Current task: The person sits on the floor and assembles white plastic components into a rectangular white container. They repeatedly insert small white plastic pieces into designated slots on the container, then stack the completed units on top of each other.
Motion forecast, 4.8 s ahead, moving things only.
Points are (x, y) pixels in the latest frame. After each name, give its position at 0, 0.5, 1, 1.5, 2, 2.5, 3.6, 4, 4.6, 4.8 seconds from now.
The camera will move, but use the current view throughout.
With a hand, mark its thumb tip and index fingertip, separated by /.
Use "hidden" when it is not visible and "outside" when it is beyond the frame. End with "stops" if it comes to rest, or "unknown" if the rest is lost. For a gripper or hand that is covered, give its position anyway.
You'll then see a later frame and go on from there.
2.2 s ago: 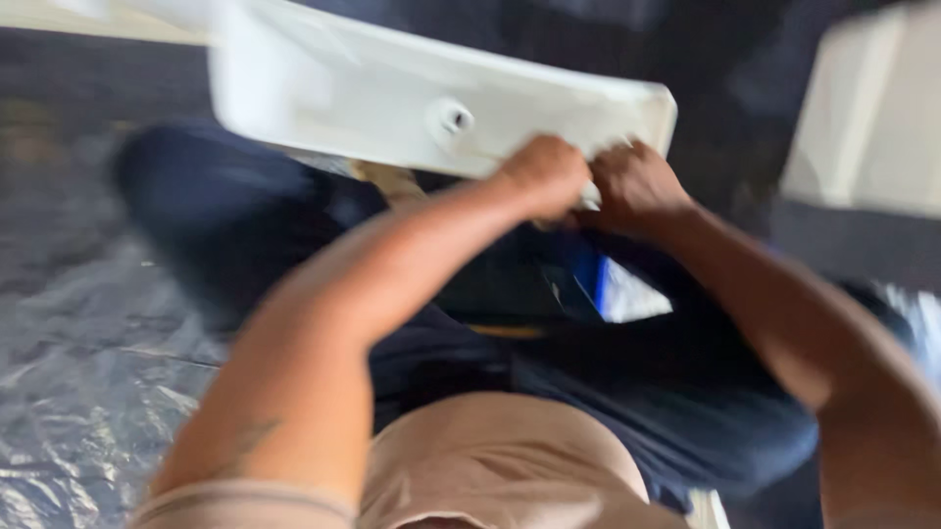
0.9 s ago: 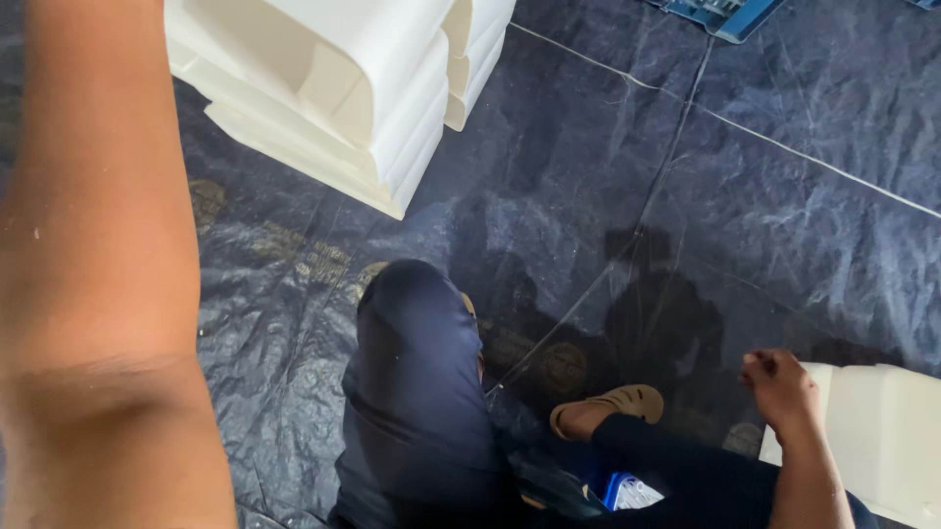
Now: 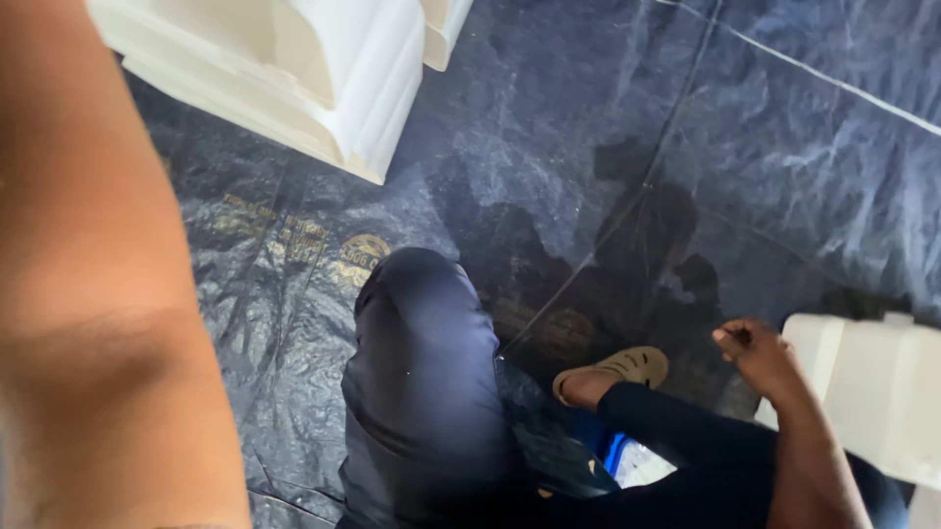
white plastic cistern tank: (870, 389) (870, 389) outside outside (692, 344) (619, 301) (614, 279) (587, 268) (582, 289) (592, 295)
right hand: (714, 331)/(724, 330) (903, 453)/(923, 462) (902, 438)/(887, 437) outside (607, 303)/(618, 273) outside (625, 343)/(613, 328) unknown

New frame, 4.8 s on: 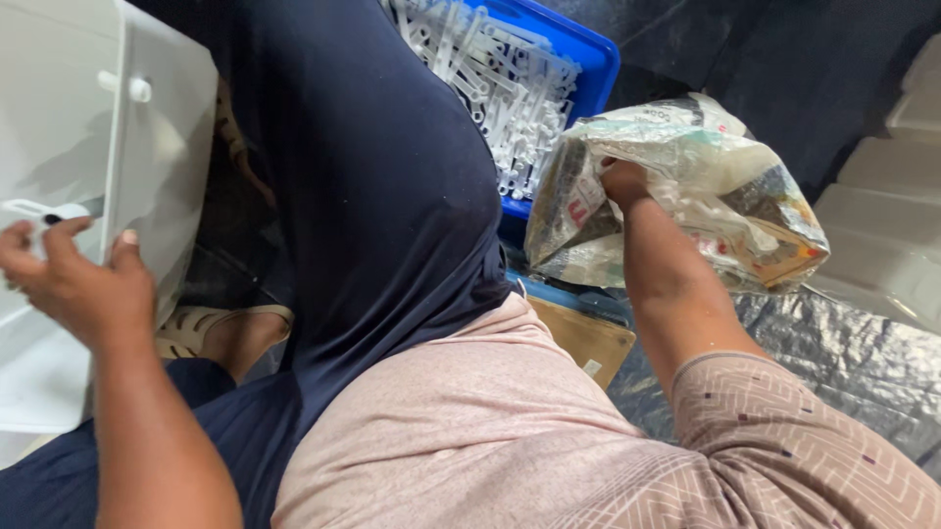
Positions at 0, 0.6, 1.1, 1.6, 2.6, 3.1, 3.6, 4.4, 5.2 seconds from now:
white plastic cistern tank: (91, 191) (104, 193) (66, 214) (64, 208) (65, 201) (74, 194) (67, 189) (89, 185) (82, 189)
small white flush handle: hidden (634, 205) hidden hidden hidden hidden hidden (209, 68) (169, 76)
thin white plastic lever arm: hidden hidden hidden hidden (136, 131) (143, 148) (157, 126) (178, 91) (161, 89)
left hand: (130, 256)/(94, 243) (140, 250)/(112, 246) (158, 267)/(127, 262) (177, 269)/(128, 242) (152, 261)/(103, 208) (152, 251)/(90, 203) (141, 235)/(92, 192) (174, 158)/(147, 92) (164, 168)/(136, 91)
right hand: (593, 170)/(596, 162) (642, 226)/(627, 177) (483, 138)/(487, 138) (517, 150)/(525, 142) (159, 100)/(169, 83) (161, 101)/(174, 101) (142, 131)/(150, 128) (235, 76)/(211, 70) (221, 91)/(192, 95)

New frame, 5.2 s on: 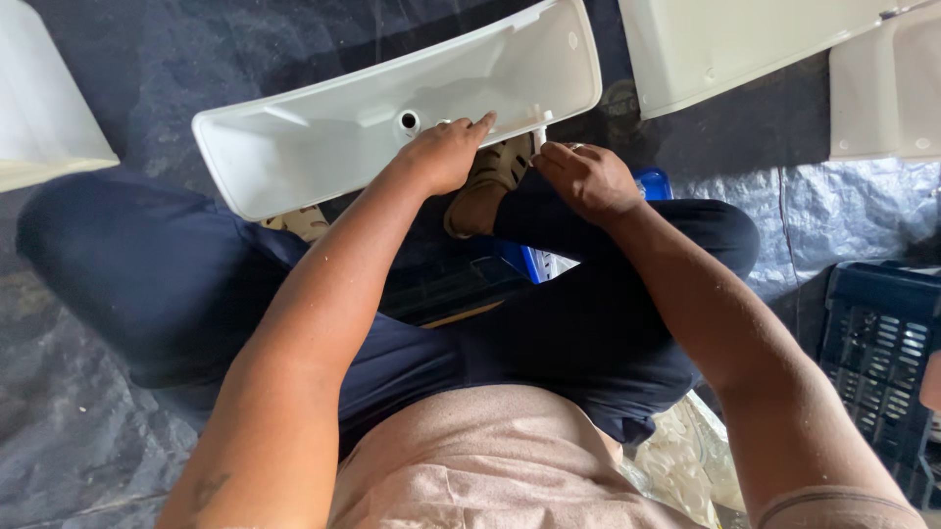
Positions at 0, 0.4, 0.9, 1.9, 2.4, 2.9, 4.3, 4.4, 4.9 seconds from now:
white plastic cistern tank: (400, 110) (398, 113) (384, 121) (388, 125) (377, 121) (373, 124) (362, 121) (360, 120) (358, 108)
small white flush handle: (541, 141) (549, 129) hidden hidden hidden hidden hidden hidden (504, 139)
thin white plastic lever arm: (507, 128) (507, 126) hidden hidden (491, 108) stops
left hand: (452, 153)/(492, 112) (457, 153)/(490, 114) (502, 118)/(504, 113) (507, 123)/(533, 115) (512, 128)/(507, 91) (500, 126)/(505, 105) (499, 125)/(503, 110) (499, 126)/(504, 110) (499, 156)/(495, 103)
right hand: (551, 173)/(538, 159) (547, 140)/(561, 111) (533, 150)/(533, 138) (536, 153)/(536, 136) (525, 151)/(529, 138) (516, 155)/(529, 146) (510, 154)/(519, 144) (510, 155)/(518, 143) (529, 135)/(551, 104)

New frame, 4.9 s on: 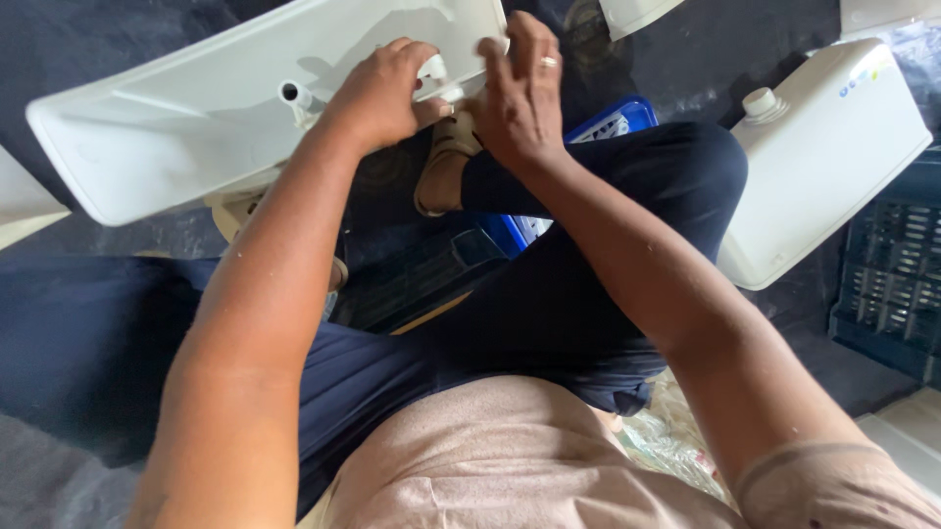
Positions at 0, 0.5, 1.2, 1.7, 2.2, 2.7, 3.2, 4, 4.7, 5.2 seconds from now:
white plastic cistern tank: (276, 96) (285, 110) (290, 102) (299, 110) (316, 131) (321, 131) (319, 135) (309, 114) (314, 126) (308, 124)
thin white plastic lever arm: (426, 71) (422, 78) (430, 65) (440, 66) hidden hidden hidden (441, 78) (445, 76) (442, 71)
left hand: (447, 117)/(432, 55) (446, 114)/(428, 49) (436, 43)/(437, 42) (447, 40)/(443, 41) (467, 48)/(450, 56) (467, 50)/(451, 57) (459, 58)/(451, 66) (458, 49)/(454, 47) (449, 62)/(442, 54) (445, 65)/(443, 48)
right hand: (475, 86)/(489, 46) (515, 39)/(460, 81) (469, 62)/(457, 73) (463, 73)/(450, 81) (462, 85)/(445, 91) (454, 91)/(438, 84) (441, 97)/(429, 85) (476, 72)/(490, 77) stops

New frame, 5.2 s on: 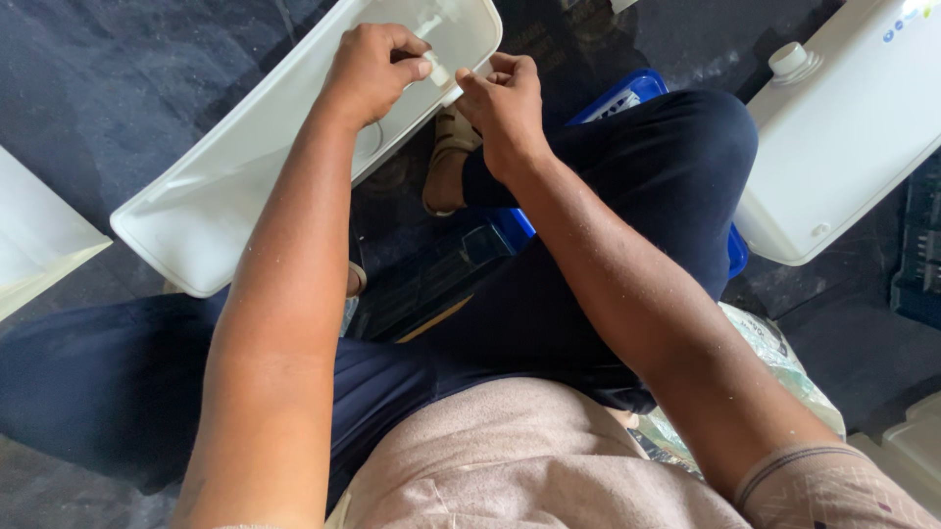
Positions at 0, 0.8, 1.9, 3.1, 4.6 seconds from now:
white plastic cistern tank: (306, 135) (322, 144) (319, 161) (284, 151) (300, 125)
small white flush handle: (453, 96) (463, 98) hidden (452, 104) (432, 116)
thin white plastic lever arm: (432, 68) (436, 74) (442, 105) (336, 143) hidden
left hand: (435, 62)/(431, 44) (436, 74)/(431, 59) (444, 110)/(442, 95) (442, 114)/(418, 67) (423, 133)/(409, 96)
right hand: (464, 70)/(488, 61) (472, 75)/(490, 66) (472, 102)/(484, 97) (457, 115)/(446, 100) (748, 120)/(744, 110)

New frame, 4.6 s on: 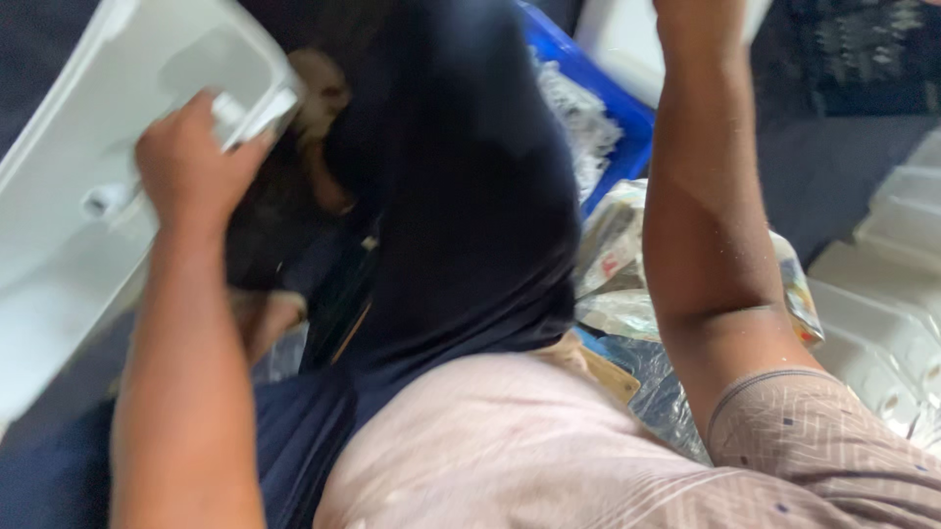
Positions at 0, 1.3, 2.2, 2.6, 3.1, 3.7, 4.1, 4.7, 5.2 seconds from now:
white plastic cistern tank: (118, 184) (91, 221) (104, 237) (110, 232) (93, 233) (106, 234) (106, 237) (99, 241) (112, 232)
small white flush handle: (265, 115) (260, 139) hidden hidden hidden hidden hidden hidden hidden
thin white plastic lever arm: hidden (118, 227) (167, 206) (191, 210) (165, 203) (167, 203) (168, 204) (167, 202) (181, 189)
left hand: (264, 137)/(227, 104) (258, 166)/(195, 125) (262, 157)/(238, 154) (246, 158)/(260, 170) (259, 152)/(228, 147) (263, 156)/(232, 153) (265, 159)/(237, 157) (263, 155)/(219, 140) (250, 146)/(216, 109)
right hand: outside (546, 77)/(548, 72) (297, 157)/(236, 105) (294, 143)/(260, 113) (191, 62)/(197, 74) (220, 94)/(202, 95) (223, 98)/(208, 96) (225, 95)/(193, 74) (279, 153)/(235, 96)

